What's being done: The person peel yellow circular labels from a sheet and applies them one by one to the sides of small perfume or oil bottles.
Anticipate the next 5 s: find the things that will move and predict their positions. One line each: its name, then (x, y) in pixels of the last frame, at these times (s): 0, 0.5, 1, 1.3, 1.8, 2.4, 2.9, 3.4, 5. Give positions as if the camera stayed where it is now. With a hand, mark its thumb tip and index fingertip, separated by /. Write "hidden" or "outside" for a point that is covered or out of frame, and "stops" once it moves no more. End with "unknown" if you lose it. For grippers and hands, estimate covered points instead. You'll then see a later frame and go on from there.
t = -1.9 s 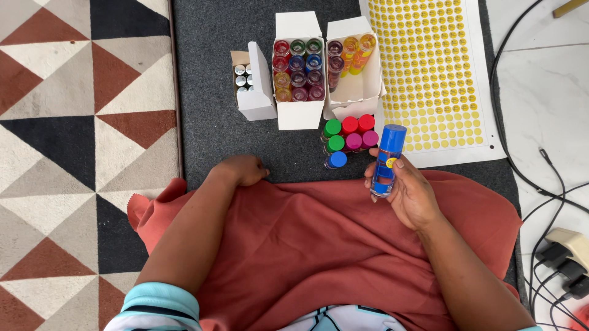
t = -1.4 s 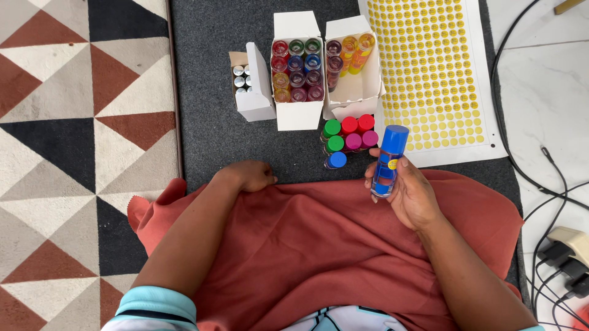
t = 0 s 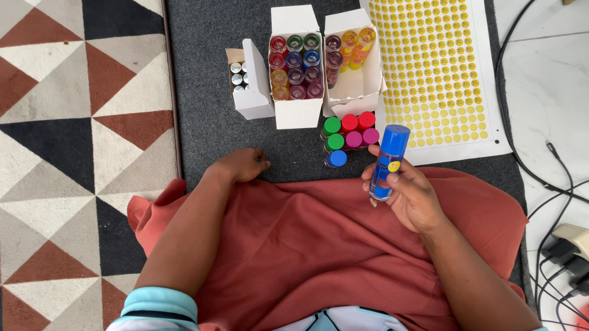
right hand: (389, 175)/(371, 152) (389, 173)/(371, 153) (398, 164)/(373, 147) (401, 163)/(373, 146) (388, 174)/(372, 149) (388, 175)/(372, 150) (387, 177)/(372, 151) (392, 167)/(371, 151) (398, 163)/(373, 154)

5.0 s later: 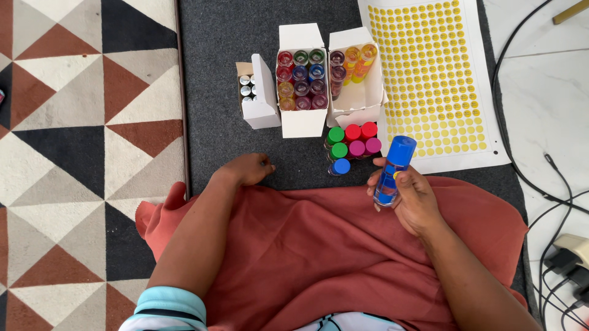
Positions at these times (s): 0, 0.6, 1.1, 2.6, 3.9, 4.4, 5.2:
right hand: (400, 170)/(376, 162) (404, 168)/(376, 160) (398, 171)/(375, 160) (380, 180)/(377, 163) (415, 161)/(378, 164) (386, 181)/(375, 159) (410, 163)/(379, 169)

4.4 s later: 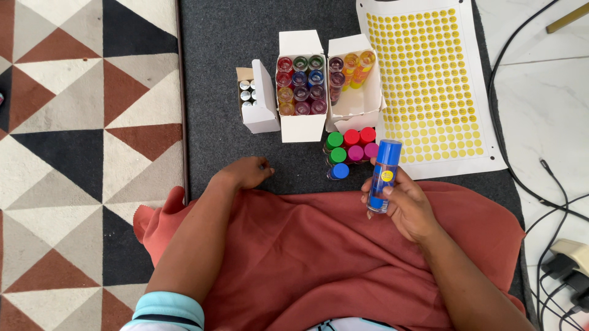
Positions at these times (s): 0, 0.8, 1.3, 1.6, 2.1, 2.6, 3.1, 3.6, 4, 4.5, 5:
blue-capped perfume bottle: (384, 176) (395, 179) (393, 177) (394, 178) (387, 174) (380, 175) (380, 175) (396, 178) (391, 177) stops
right hand: (384, 186)/(374, 164) (409, 168)/(377, 174) (380, 181)/(375, 169) (408, 166)/(375, 173) (404, 169)/(374, 163) (378, 187)/(370, 167) (381, 182)/(369, 168) (396, 172)/(379, 171) (383, 181)/(374, 167) (381, 183)/(373, 168) (409, 169)/(373, 171)

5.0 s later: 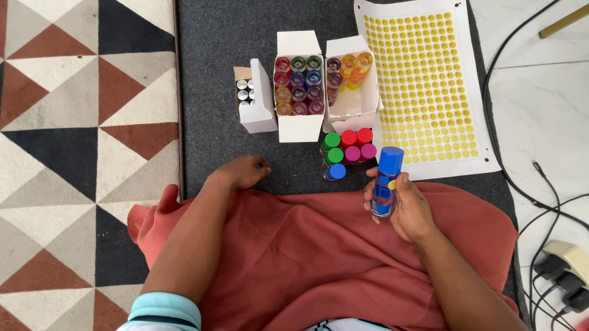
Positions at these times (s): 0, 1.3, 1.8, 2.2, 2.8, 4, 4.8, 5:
right hand: (405, 170)/(370, 173) (385, 180)/(368, 166) (373, 192)/(367, 166) (376, 187)/(367, 169) (387, 178)/(369, 166) (390, 175)/(371, 176) stops

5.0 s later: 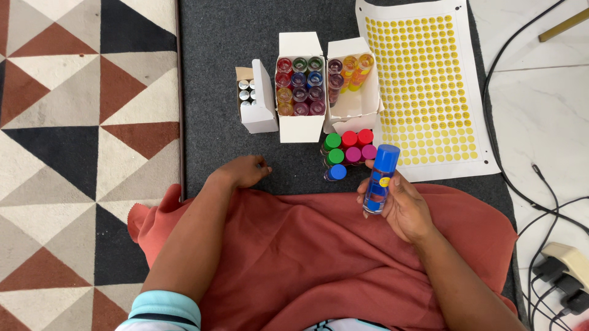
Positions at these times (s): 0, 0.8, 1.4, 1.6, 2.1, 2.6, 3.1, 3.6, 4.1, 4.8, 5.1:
blue-capped perfume bottle: (381, 179) (434, 136) (367, 174) (362, 178) (359, 181) (359, 183) (358, 183) (362, 177) (354, 175) stops
right hand: (393, 176)/(368, 166) (425, 149)/(422, 127) (361, 183)/(366, 164) (357, 188)/(359, 168) (364, 188)/(359, 168) (363, 192)/(357, 173) (363, 192)/(358, 173) (367, 184)/(364, 165) (358, 182)/(353, 165) (356, 183)/(347, 167) (356, 181)/(349, 167)

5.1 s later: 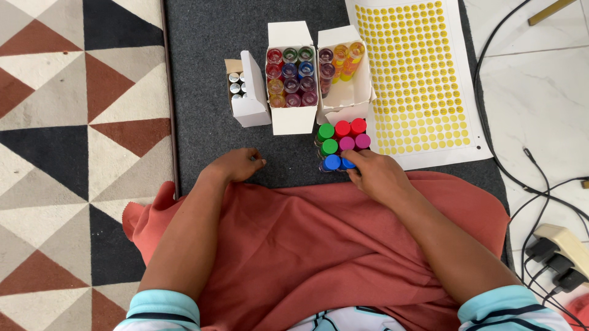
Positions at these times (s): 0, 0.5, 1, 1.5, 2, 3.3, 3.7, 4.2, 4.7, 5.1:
sheet of yellow round labels: (413, 79) (413, 79) (413, 79) (413, 79) (413, 79) (413, 79) (413, 79) (414, 78) (417, 76) (450, 74)
left hand: (264, 161)/(260, 160) (265, 161)/(260, 160) (265, 160)/(260, 160) (264, 160)/(259, 160) (264, 160)/(259, 160) (263, 161)/(259, 160) (263, 161)/(260, 160) (264, 159)/(259, 158) (284, 174)/(284, 180) (427, 205)/(393, 153)
right hand: (351, 170)/(343, 156) (351, 168)/(343, 156) (375, 151)/(374, 143) (400, 127)/(396, 140) (395, 132)/(399, 128) (393, 135)/(401, 133) (390, 134)/(393, 139) (364, 170)/(387, 154) (399, 148)/(409, 140) (463, 120)/(470, 125)

